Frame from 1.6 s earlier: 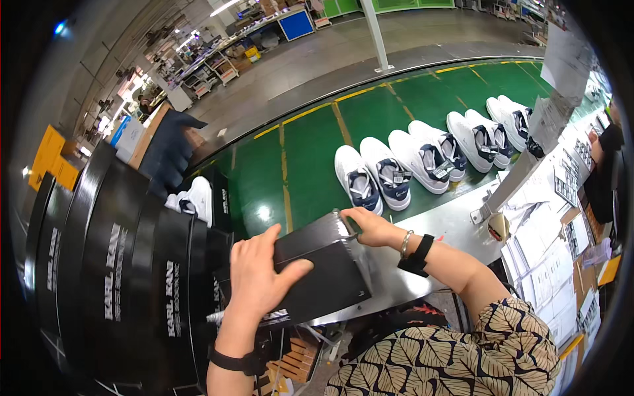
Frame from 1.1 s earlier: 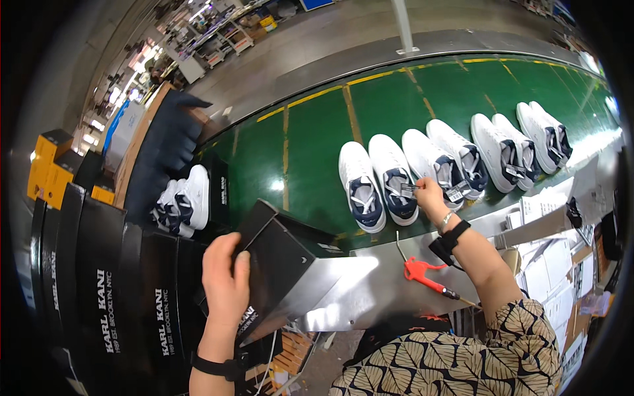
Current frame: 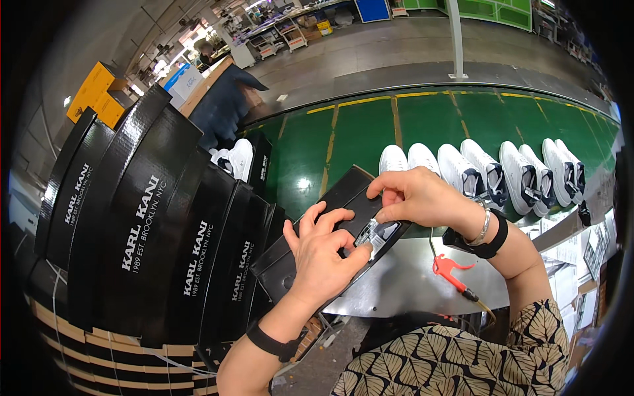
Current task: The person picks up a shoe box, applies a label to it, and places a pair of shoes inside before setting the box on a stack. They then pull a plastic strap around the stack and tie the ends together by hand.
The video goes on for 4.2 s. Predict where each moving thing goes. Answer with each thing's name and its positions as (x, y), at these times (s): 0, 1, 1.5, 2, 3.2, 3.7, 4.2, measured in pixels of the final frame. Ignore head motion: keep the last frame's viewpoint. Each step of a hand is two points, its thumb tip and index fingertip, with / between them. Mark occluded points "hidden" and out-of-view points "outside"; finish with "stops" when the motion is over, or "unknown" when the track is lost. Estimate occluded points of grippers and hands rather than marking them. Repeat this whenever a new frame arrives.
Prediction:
black Karl Kani shoe box: (332, 236) (319, 242) (329, 249) (327, 248) (343, 166) stops
black Karl Kani shoe box: (137, 218) (137, 218) (137, 218) (137, 218) (135, 224) (185, 164) (257, 104)
pair of white sneakers: (407, 160) (407, 160) (407, 160) (407, 154) (319, 156) (313, 160) (313, 160)
barcode label sticker: (376, 236) (365, 240) (372, 236) (360, 219) hidden hidden hidden
barcode label sticker: (475, 201) (475, 201) (475, 201) (475, 201) (475, 201) (475, 201) (459, 204)
left hand: (366, 252)/(348, 257) (347, 237)/(330, 207) (346, 240)/(318, 204) (305, 222)/(290, 204) (115, 300)/(71, 312) unknown
right hand: (383, 218)/(378, 198) (360, 214)/(358, 173) (408, 210)/(401, 195) (406, 189)/(402, 182) (318, 178)/(314, 175) (436, 157)/(432, 149) (453, 205)/(455, 196)

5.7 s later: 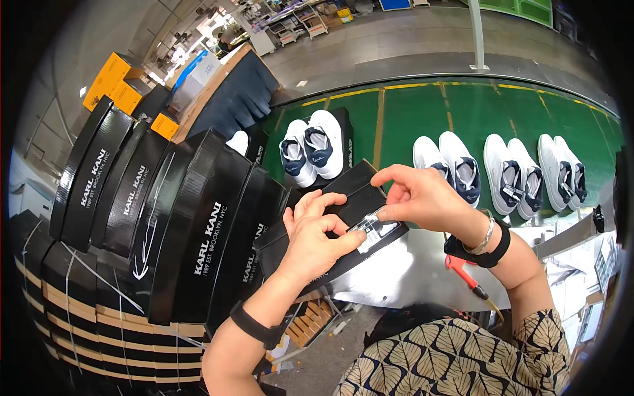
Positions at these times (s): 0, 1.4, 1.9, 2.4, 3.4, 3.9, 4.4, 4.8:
black Karl Kani shoe box: (332, 228) (340, 232) (349, 182) (397, 140) stops
black Karl Kani shoe box: (198, 233) (198, 233) (198, 233) (198, 233) (197, 205) (311, 149) (367, 224) (362, 224)
pair of white sneakers: (447, 166) (441, 172) (463, 143) (469, 119) (365, 128) stops
barcode label sticker: (374, 231) (379, 228) (373, 169) hidden hidden hidden hidden hidden
barcode label sticker: (511, 193) (511, 193) hidden hidden hidden (493, 192) (492, 169) (452, 194)
left hand: (363, 241)/(345, 245) (351, 227)/(325, 189) (328, 156)/(314, 142) (363, 190)/(363, 173) (169, 299)/(139, 312) (177, 195)/(158, 174) (404, 173)/(387, 153) (389, 207)/(373, 187)
right hand: (385, 215)/(379, 186) (451, 208)/(443, 195) (481, 149)/(473, 141) (490, 136)/(484, 125) (466, 171)/(467, 157) (494, 198)/(497, 193) (495, 176)/(497, 164) (441, 193)/(442, 169)

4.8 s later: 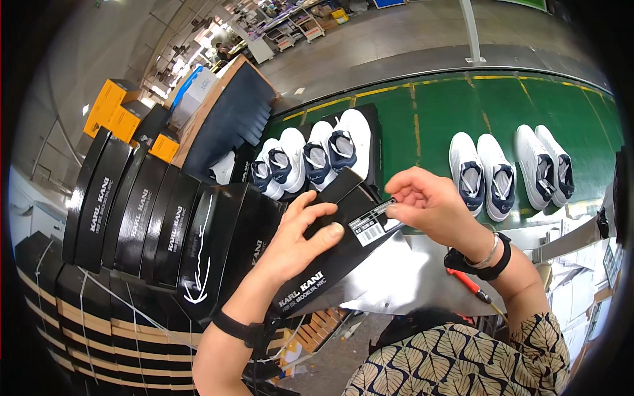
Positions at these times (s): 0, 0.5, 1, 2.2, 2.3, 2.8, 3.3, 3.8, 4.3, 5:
black Karl Kani shoe box: (327, 243) (331, 243) (335, 239) (368, 246) (368, 217) (420, 158) stops
black Karl Kani shoe box: (226, 247) (226, 247) (226, 247) (226, 247) (226, 247) (226, 247) (226, 247) (238, 256) (229, 190) (422, 236)
pair of white sneakers: (481, 175) (481, 175) (481, 175) (472, 177) (471, 177) (489, 175) (422, 137) (393, 138) (384, 143) (384, 143)
barcode label sticker: (374, 223) (371, 238) (371, 238) (395, 241) (384, 207) hidden hidden hidden hidden hidden
left hand: (339, 230)/(331, 209) (360, 249)/(346, 250) (357, 252)/(337, 245) (352, 216)/(335, 199) (340, 187)/(325, 180) (403, 226)/(406, 209) (316, 264)/(310, 246) (247, 326)/(222, 317) (185, 307)/(154, 309) (416, 206)/(400, 177)
right hand: (390, 213)/(390, 189) (379, 225)/(377, 202) (385, 225)/(375, 196) (471, 207)/(464, 198) (471, 205)/(467, 202) (504, 188)/(501, 174) (431, 168)/(425, 161) (408, 164)/(399, 150) (538, 194)/(542, 192) (526, 174)/(523, 169)

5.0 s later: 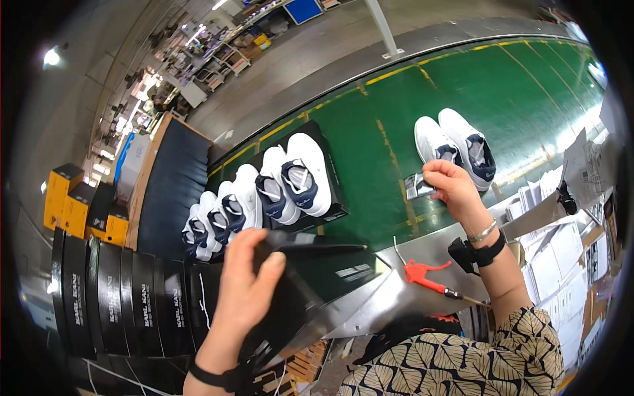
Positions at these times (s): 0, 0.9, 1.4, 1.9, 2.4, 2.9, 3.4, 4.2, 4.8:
black Karl Kani shoe box: (282, 292) (311, 296) (316, 288) (321, 282) (319, 285) (332, 298) (325, 192) (357, 177) (357, 177)
pair of white sneakers: (456, 147) (456, 147) (456, 147) (456, 147) (456, 147) (443, 159) (440, 160) (446, 170) (354, 149)
barcode label sticker: (419, 185) (341, 303) (348, 310) (356, 301) (358, 298) (374, 304) (365, 199) hidden hidden
left hand: (279, 263)/(263, 239) (325, 310)/(316, 306) unknown
right hand: (428, 174)/(425, 169) (348, 286)/(340, 268) (357, 295)/(352, 276) (373, 276)/(361, 254) (396, 303)/(359, 279) (453, 196)/(444, 175) (448, 184)/(441, 180) (463, 179)/(453, 166) (377, 159)/(369, 147)

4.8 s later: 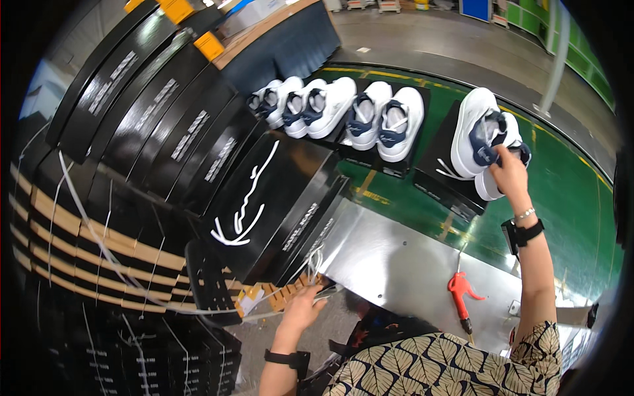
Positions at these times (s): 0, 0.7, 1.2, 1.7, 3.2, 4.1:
pair of white sneakers: (488, 144) (459, 144) stops
white plastic strap: (134, 282) (134, 282) (114, 216) (166, 290) (340, 279) (344, 299)
left hand: (326, 301)/(320, 286) (202, 287)/(188, 282) (134, 217)/(125, 211) (197, 331)/(199, 333) (340, 297)/(336, 291) (346, 292)/(350, 293)
right hand: (496, 167)/(496, 153) (437, 205)/(434, 188) (385, 285)/(387, 273) (338, 302)/(339, 294) (358, 312)/(359, 303) (340, 276)/(351, 268)

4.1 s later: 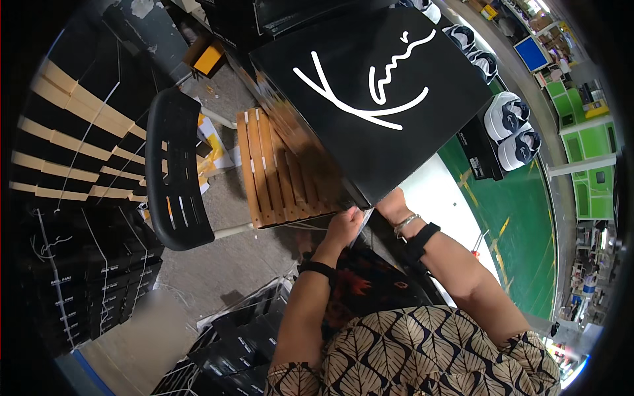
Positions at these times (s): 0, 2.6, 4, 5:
white plastic strap: (363, 220) (287, 238) (301, 228) (326, 226)
left hand: (360, 211)/(357, 213) (284, 266)/(285, 260) (278, 238)/(283, 242) (321, 242)/(319, 226)
right hand: (364, 190)/(373, 185) (309, 219)/(303, 212) (324, 225)/(321, 219) (347, 224)/(342, 214)

